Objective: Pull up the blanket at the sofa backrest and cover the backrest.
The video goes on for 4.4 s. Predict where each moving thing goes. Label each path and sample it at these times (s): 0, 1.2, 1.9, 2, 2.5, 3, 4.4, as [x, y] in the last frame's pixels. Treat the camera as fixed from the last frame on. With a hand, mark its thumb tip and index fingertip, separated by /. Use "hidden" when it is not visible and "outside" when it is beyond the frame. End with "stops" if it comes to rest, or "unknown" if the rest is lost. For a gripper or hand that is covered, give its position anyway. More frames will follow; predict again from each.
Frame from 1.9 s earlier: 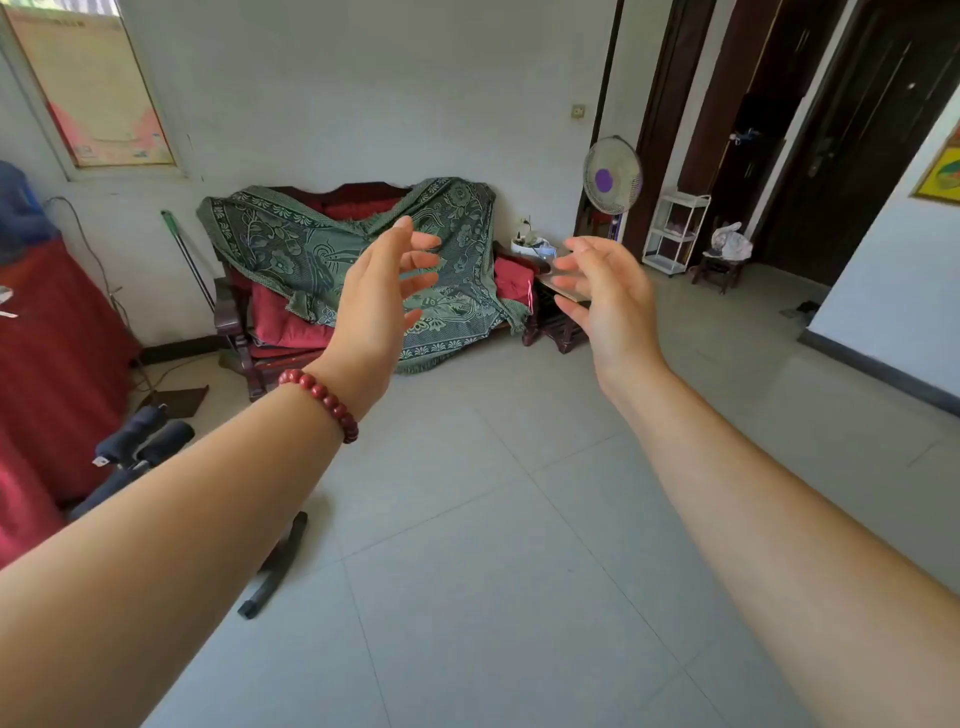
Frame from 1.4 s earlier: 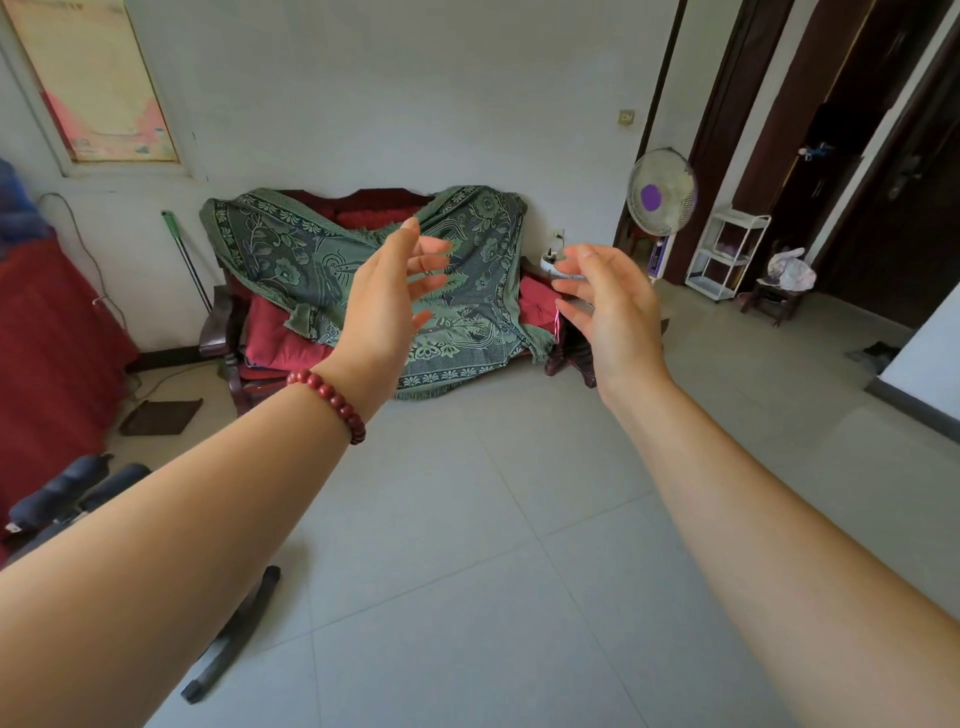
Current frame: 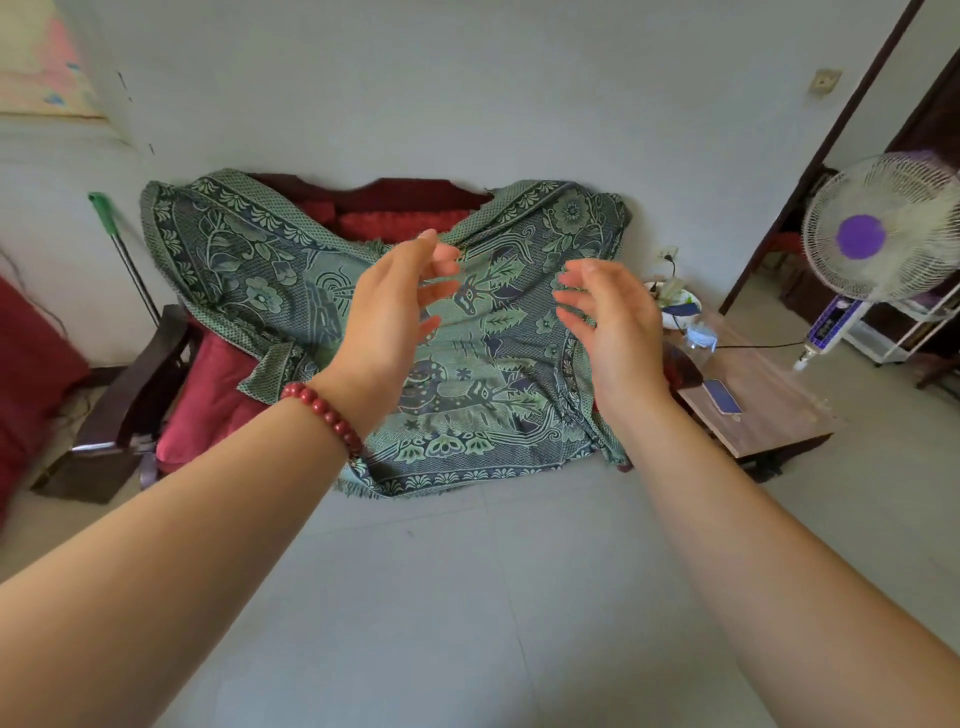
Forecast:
green patterned deer blanket: [458, 353] [458, 353] [458, 353] [458, 353] [458, 353] [397, 350] [366, 280]
left hand: [432, 233]/[460, 259] [302, 113]/[314, 117] [295, 117]/[307, 119] [303, 127]/[311, 125] [342, 184]/[344, 181] [336, 231]/[345, 231] [308, 154]/[309, 154]
right hand: [579, 261]/[570, 268] [372, 130]/[366, 130] [347, 125]/[342, 128] [350, 133]/[344, 134] [352, 183]/[349, 181] [359, 238]/[358, 230] [361, 165]/[364, 162]

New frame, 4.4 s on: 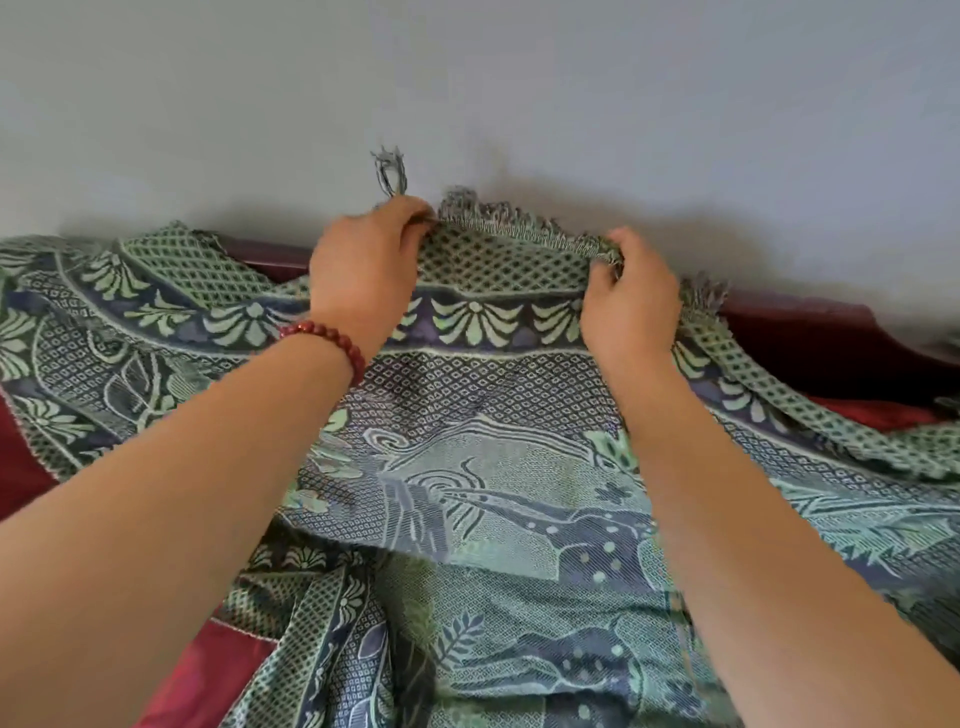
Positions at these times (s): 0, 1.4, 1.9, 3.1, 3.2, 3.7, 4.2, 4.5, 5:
green patterned deer blanket: [525, 548] [468, 505] [441, 471] [521, 539] [534, 555] [729, 636] [829, 607] [815, 591] [896, 552]
left hand: [421, 213]/[423, 199] [276, 249]/[281, 243] [222, 119]/[215, 130] [429, 235]/[423, 233] [468, 240]/[462, 234] [721, 329]/[701, 297] [765, 393]/[801, 346] [789, 357]/[778, 350] [849, 226]/[833, 221]
right hand: [600, 254]/[607, 230] [426, 293]/[446, 279] [432, 179]/[427, 200] [558, 282]/[547, 273] [582, 285]/[573, 275] [800, 341]/[797, 322] [951, 424]/[926, 364] [934, 406]/[918, 370] outside

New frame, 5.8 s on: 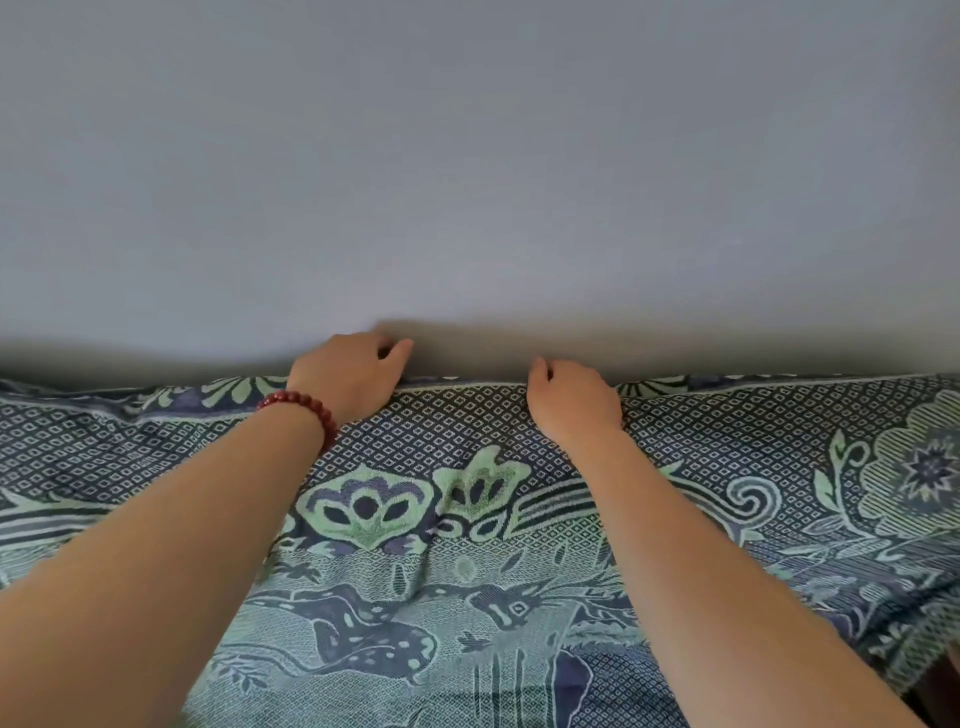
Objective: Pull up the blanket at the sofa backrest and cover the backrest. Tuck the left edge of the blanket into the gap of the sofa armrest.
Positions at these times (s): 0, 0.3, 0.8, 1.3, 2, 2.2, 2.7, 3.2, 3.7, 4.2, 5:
green patterned deer blanket: [435, 615] [431, 617] [409, 657] [409, 657] [409, 657] [409, 657] [409, 657] [409, 657] [409, 657] [409, 657] [388, 654]
left hand: [411, 333]/[398, 352] [428, 351]/[397, 399] [399, 326]/[397, 319] [348, 444]/[352, 440] unknown
right hand: [537, 355]/[539, 404] [485, 354]/[492, 406] [487, 343]/[480, 366] [448, 434]/[445, 414] unknown

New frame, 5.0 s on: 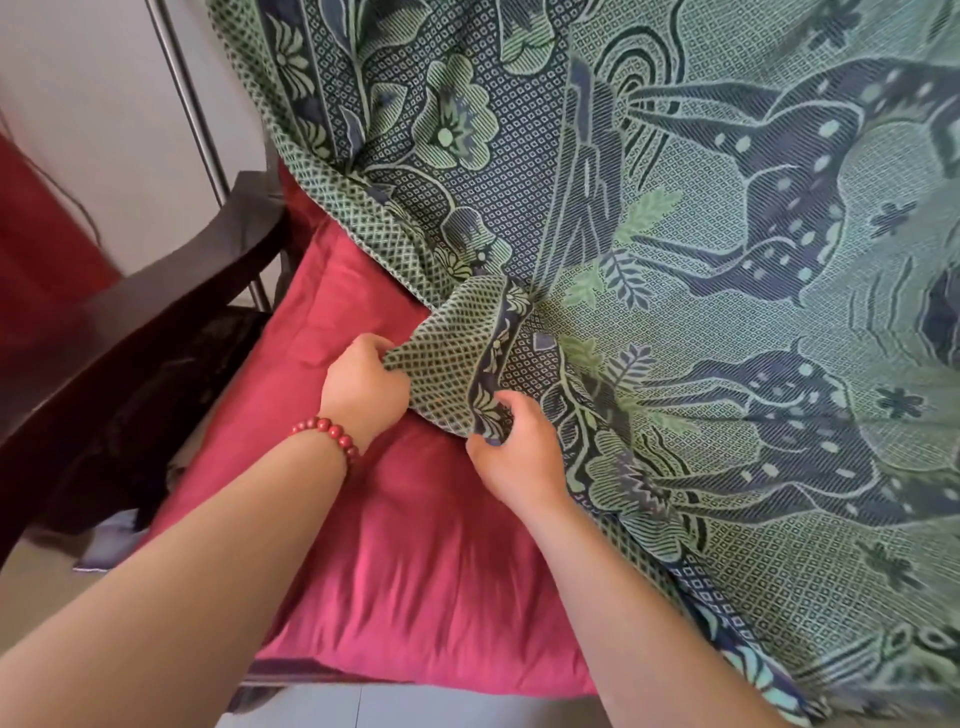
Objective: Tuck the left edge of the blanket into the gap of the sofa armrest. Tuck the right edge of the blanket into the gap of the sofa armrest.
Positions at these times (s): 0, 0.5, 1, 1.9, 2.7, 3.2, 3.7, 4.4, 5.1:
green patterned deer blanket: [735, 315] [738, 317] [725, 323] [720, 329] [697, 349] [714, 330] stops
left hand: [391, 370]/[392, 343] [352, 353]/[377, 345] [293, 395]/[271, 365] [252, 468]/[205, 442] [110, 608]/[83, 557] [298, 508]/[290, 460] [327, 459]/[311, 420] unknown
right hand: [473, 431]/[496, 390] [519, 426]/[516, 416] [452, 471]/[451, 454] [328, 662]/[372, 589] outside [388, 666]/[377, 663] [437, 554]/[437, 525] unknown

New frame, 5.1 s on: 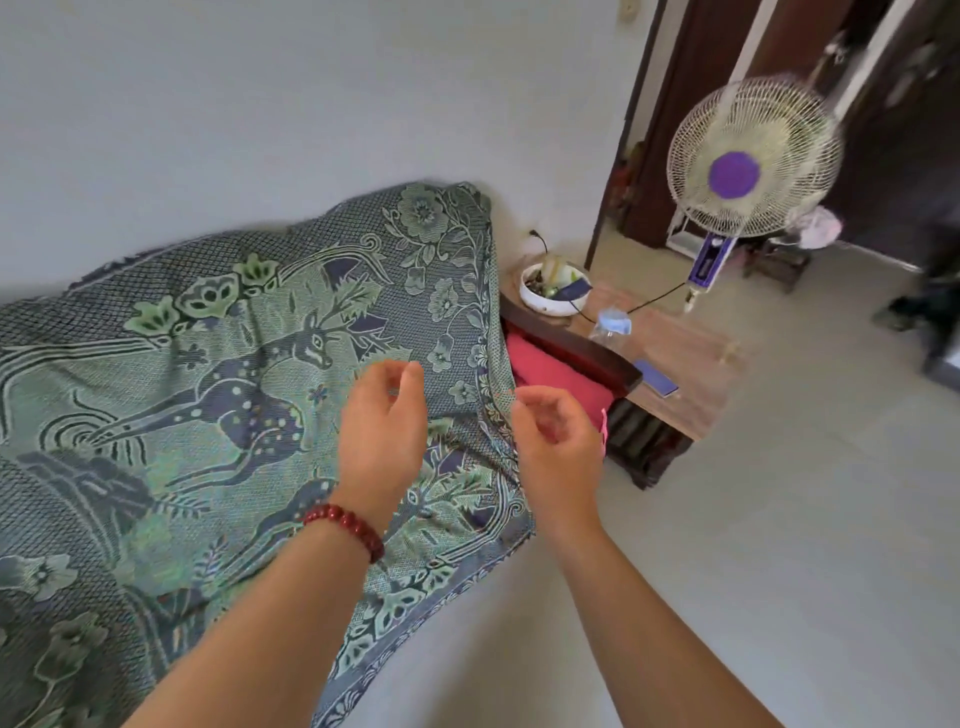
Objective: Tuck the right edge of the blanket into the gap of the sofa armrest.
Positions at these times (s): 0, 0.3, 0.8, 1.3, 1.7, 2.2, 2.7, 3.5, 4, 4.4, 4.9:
green patterned deer blanket: [262, 480] [262, 480] [262, 480] [262, 480] [262, 480] [262, 480] [262, 480] [464, 444] [494, 429] [495, 432] [520, 420]
left hand: [415, 358]/[416, 362] [480, 280]/[480, 291] [505, 192]/[501, 203] [539, 193]/[535, 203] [557, 217]/[551, 225] [546, 316]/[538, 319] [535, 414]/[525, 415] [539, 443]/[523, 438] [588, 414]/[585, 418] [593, 438]/[586, 431] [631, 425]/[630, 430]
right hand: [513, 405]/[513, 395] [553, 321]/[553, 314] [560, 217]/[562, 217] [574, 199]/[578, 193] [581, 222]/[581, 218] [570, 311]/[568, 308] [547, 405]/[548, 402] [527, 434]/[528, 420] [563, 390]/[561, 385] [558, 365]/[559, 361] [592, 345]/[595, 347]

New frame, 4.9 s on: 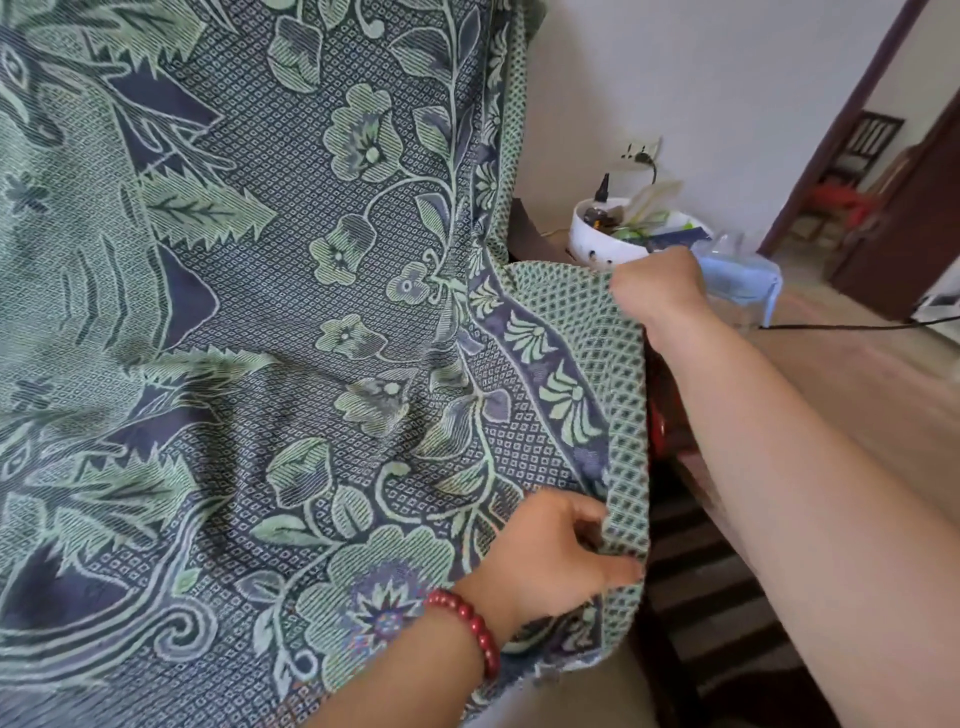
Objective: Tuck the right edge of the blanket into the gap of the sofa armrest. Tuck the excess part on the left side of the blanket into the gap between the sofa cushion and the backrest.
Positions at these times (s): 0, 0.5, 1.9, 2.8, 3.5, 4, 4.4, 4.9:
green patterned deer blanket: [225, 353] [233, 347] [245, 344] [83, 367] stops
left hand: [639, 566]/[616, 581] [649, 535]/[600, 533] [642, 482]/[635, 478] [326, 279]/[352, 289] unknown
right hand: [616, 277]/[619, 279] [579, 298]/[597, 305] [573, 284]/[566, 267] [440, 249]/[445, 237] unknown

